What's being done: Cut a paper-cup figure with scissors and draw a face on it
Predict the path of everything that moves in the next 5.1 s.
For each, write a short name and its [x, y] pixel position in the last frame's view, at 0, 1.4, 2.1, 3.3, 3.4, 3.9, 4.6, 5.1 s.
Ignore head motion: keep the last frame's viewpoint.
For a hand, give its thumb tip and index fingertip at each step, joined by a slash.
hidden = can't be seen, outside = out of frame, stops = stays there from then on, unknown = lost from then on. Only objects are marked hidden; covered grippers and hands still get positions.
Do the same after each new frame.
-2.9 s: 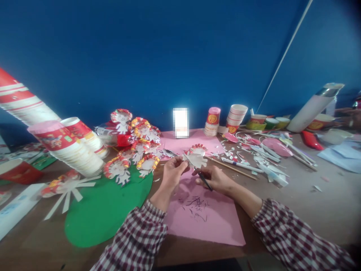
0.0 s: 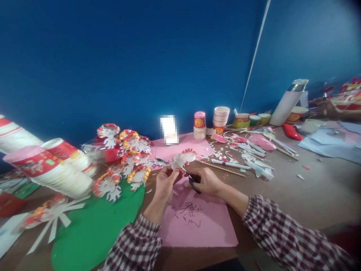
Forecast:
right hand: [185, 185]/[185, 178] [185, 185]/[184, 178] [185, 184]/[185, 177] [185, 183]/[191, 182] [185, 183]/[190, 182] [186, 184]/[187, 182] [185, 183]/[188, 183] [185, 183]/[188, 185]

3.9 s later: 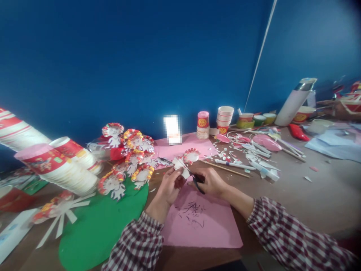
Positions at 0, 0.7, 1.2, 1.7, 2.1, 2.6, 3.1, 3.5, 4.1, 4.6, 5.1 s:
white paper-cup cutout figure: [181, 167] [182, 167] [182, 167] [182, 167] [185, 169] [188, 172] [188, 172] [190, 166] [186, 172] [185, 174] [187, 166]
black-handled scissors: [192, 175] [192, 175] [192, 175] [194, 174] [196, 164] [199, 162] [201, 162] [203, 159] [199, 161] stops
left hand: [184, 169]/[181, 167] [184, 168]/[179, 169] [184, 168]/[180, 168] [184, 168]/[180, 167] [189, 171]/[187, 169] [190, 170]/[191, 168] [191, 173]/[190, 167] [190, 173]/[186, 163] [185, 170]/[183, 165] [184, 168]/[182, 162] [185, 168]/[184, 167]
right hand: [189, 183]/[191, 182] [189, 183]/[191, 183] [189, 183]/[192, 184] [189, 180]/[193, 182] [190, 175]/[190, 165] [193, 169]/[192, 164] [195, 168]/[193, 163] [196, 166]/[195, 160] [195, 165]/[192, 165] [192, 174]/[190, 167] [193, 171]/[193, 163]

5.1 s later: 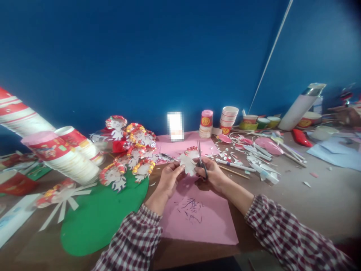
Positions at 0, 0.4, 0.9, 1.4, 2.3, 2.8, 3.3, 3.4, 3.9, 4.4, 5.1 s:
black-handled scissors: [201, 160] [201, 158] [202, 159] [203, 157] [202, 159] [207, 159] [232, 177] [230, 179] [224, 184] [210, 177] [199, 156]
right hand: [194, 168]/[194, 161] [195, 167]/[196, 161] [195, 167]/[195, 160] [198, 165]/[196, 159] [197, 166]/[194, 160] [204, 166]/[208, 159] [232, 192]/[228, 177] [233, 192]/[230, 179] [232, 191]/[228, 186] [203, 181]/[205, 173] [193, 164]/[195, 156]

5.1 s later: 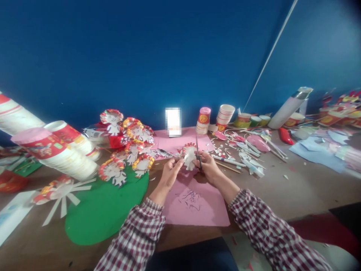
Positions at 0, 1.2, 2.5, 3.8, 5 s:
white paper-cup cutout figure: [189, 157] [164, 150] [174, 153] stops
black-handled scissors: [198, 154] [186, 169] stops
left hand: [184, 160]/[184, 162] [168, 154]/[165, 157] [175, 158]/[174, 159] stops
right hand: [193, 161]/[194, 153] [183, 175]/[183, 170] [183, 175]/[180, 170] stops

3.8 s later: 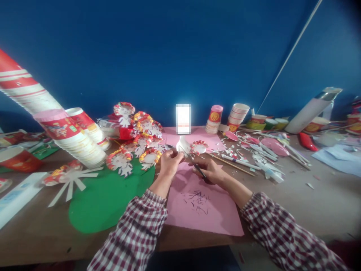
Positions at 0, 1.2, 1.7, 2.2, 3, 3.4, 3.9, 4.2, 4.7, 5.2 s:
white paper-cup cutout figure: [183, 147] [182, 148] [183, 148] [183, 148] [183, 148] [183, 147] [183, 148] [184, 148] [181, 146] [173, 145]
black-handled scissors: [196, 166] [196, 165] [197, 165] [198, 165] [198, 165] [197, 164] [197, 165] [197, 165] [197, 164] [217, 160]
left hand: [184, 152]/[182, 153] [185, 152]/[181, 153] [185, 152]/[182, 153] [185, 153]/[182, 154] [186, 152]/[182, 154] [186, 153]/[184, 153] [187, 153]/[184, 152] [187, 153]/[184, 153] [184, 151]/[181, 152] [176, 148]/[172, 150]
right hand: [191, 170]/[188, 167] [191, 169]/[187, 164] [193, 168]/[187, 163] [192, 169]/[186, 164] [191, 168]/[187, 164] [192, 168]/[187, 164] [192, 167]/[186, 164] [192, 167]/[187, 164] [193, 168]/[189, 164] [217, 168]/[218, 165]

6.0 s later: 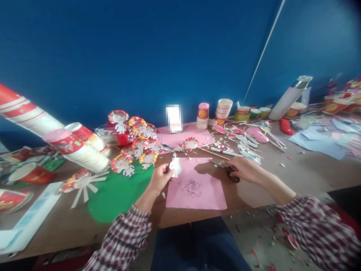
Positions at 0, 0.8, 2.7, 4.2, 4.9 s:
white paper-cup cutout figure: [175, 166] [174, 170] [189, 174] [181, 148] [179, 148]
black-handled scissors: [227, 169] [226, 171] [226, 171] [201, 157] [197, 161]
left hand: [177, 171]/[175, 167] [171, 188]/[176, 182] [187, 175]/[185, 173] [181, 148]/[179, 147] [178, 148]/[177, 148]
right hand: [232, 171]/[226, 166] [210, 192]/[203, 188] [196, 189]/[196, 178] [200, 164]/[195, 154] [193, 166]/[191, 163]

